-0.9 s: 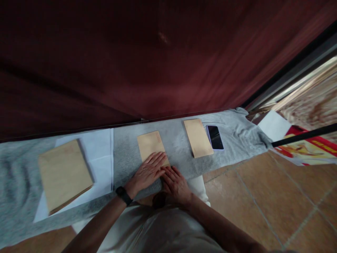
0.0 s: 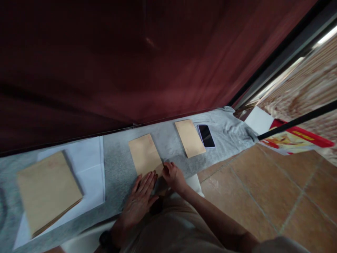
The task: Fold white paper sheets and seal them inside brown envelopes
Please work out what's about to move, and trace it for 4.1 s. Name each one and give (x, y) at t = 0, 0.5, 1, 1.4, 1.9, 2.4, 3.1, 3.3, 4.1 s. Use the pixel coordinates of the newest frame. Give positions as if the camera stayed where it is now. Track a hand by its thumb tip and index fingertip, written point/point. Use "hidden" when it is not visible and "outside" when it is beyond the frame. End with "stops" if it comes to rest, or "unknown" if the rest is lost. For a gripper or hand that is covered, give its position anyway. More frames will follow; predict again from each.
brown envelope: (146, 156) (141, 156) (147, 153) (164, 144) (192, 134) (191, 135) stops
left hand: (157, 195)/(158, 177) (142, 181)/(133, 170) (157, 179)/(155, 177) (167, 169)/(164, 165) (189, 152)/(185, 148) (187, 152)/(183, 147) (188, 152)/(179, 142) (187, 151)/(180, 143) (183, 143)/(181, 139)
right hand: (164, 171)/(162, 168) (164, 170)/(165, 171) (170, 165)/(169, 166) (183, 158)/(180, 158) (205, 147)/(203, 148) (206, 149)/(204, 149) (205, 150)/(202, 150) (205, 149)/(202, 150) (195, 134)/(197, 139)

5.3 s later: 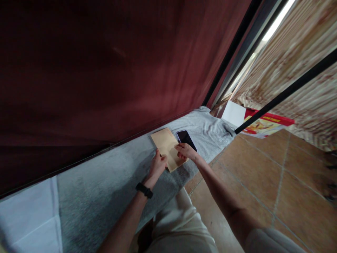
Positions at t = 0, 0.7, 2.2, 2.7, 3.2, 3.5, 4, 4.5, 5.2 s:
white paper sheet: (18, 233) (18, 233) (18, 233) (9, 250) (3, 252) (24, 242) (109, 206) (113, 193) (115, 190)
left hand: (166, 157)/(159, 149) (130, 207)/(129, 195) outside outside outside outside outside (109, 218)/(104, 204) (116, 219)/(113, 205)
right hand: (174, 147)/(175, 151) (145, 195)/(138, 188) (68, 238)/(59, 240) (65, 232)/(59, 241) (56, 233)/(53, 246) (68, 223)/(67, 234) (141, 187)/(146, 189) (142, 181)/(143, 183) (150, 176)/(148, 171)

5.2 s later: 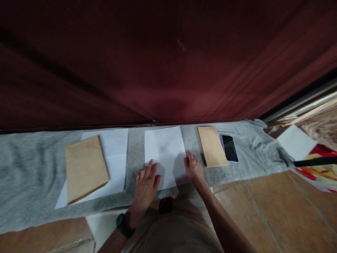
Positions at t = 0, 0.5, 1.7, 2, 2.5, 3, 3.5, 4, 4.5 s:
left hand: (158, 176)/(157, 166) (172, 148)/(170, 139) (159, 146)/(155, 136) (159, 146)/(155, 136) (169, 173)/(169, 161) (164, 181)/(165, 168) (157, 184)/(153, 169) (170, 153)/(165, 142) (159, 146)/(154, 136)
right hand: (187, 160)/(186, 154) (168, 158)/(168, 148) (171, 141)/(175, 132) (166, 156)/(168, 146) (170, 158)/(172, 147) (166, 167)/(166, 156) (176, 171)/(177, 159) stops

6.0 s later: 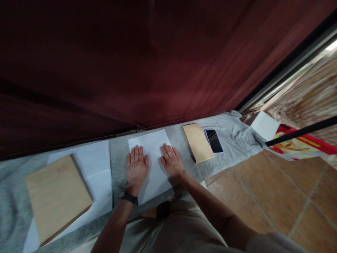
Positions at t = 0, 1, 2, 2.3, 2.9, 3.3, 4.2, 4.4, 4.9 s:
left hand: (147, 157)/(141, 147) (159, 182)/(159, 169) (156, 198)/(159, 183) (151, 197)/(159, 182) (145, 198)/(155, 187) (139, 199)/(145, 190) (139, 186)/(140, 182) (138, 182)/(139, 180) (137, 173)/(136, 179)
right hand: (161, 159)/(162, 148) (159, 173)/(159, 162) (169, 187)/(165, 175) (169, 191)/(166, 176) (177, 187)/(170, 179) (178, 179)/(174, 175) (177, 168)/(174, 166) (175, 163)/(174, 165) (174, 158)/(174, 160)

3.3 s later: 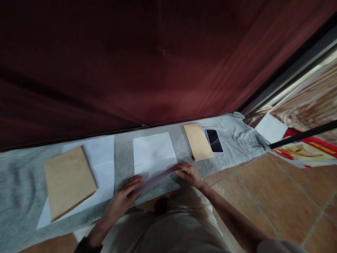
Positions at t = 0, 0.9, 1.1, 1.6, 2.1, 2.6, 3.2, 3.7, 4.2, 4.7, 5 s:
white paper sheet: (155, 161) (154, 158) (153, 157) (154, 155) (153, 154) stops
left hand: (138, 190)/(144, 183) (139, 177)/(140, 174) (138, 174)/(139, 173) (137, 165)/(137, 172) (137, 162)/(136, 166) (135, 157)/(134, 161) (137, 157)/(134, 161) (136, 156)/(134, 160) (154, 153)/(153, 146) (150, 153)/(147, 144) (150, 154)/(145, 145)
right hand: (176, 174)/(172, 171) (175, 163)/(173, 162) (174, 159)/(173, 162) (174, 155)/(173, 157) (172, 151)/(173, 153) (170, 146)/(172, 147) (168, 145)/(169, 140) (154, 156)/(154, 147) (157, 156)/(154, 146) (159, 154)/(159, 145) (161, 150)/(163, 141)

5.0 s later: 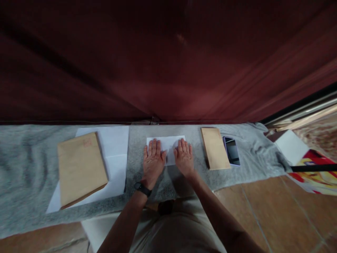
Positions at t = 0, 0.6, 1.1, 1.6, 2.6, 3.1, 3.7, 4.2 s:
white paper sheet: (166, 151) (166, 151) (166, 151) (166, 151) (170, 153) (162, 166) (156, 156) (170, 168)
left hand: (163, 153)/(159, 142) (162, 153)/(155, 142) (157, 154)/(150, 143) (169, 149)/(164, 139) (155, 155)/(150, 144) (151, 167)/(150, 171) (139, 174)/(147, 164) (170, 171)/(171, 158)
right hand: (175, 151)/(178, 141) (177, 145)/(179, 136) (161, 152)/(161, 143) (172, 149)/(172, 139) (181, 142)/(179, 143) (182, 156)/(181, 159) (174, 171)/(167, 169) (181, 160)/(179, 158)

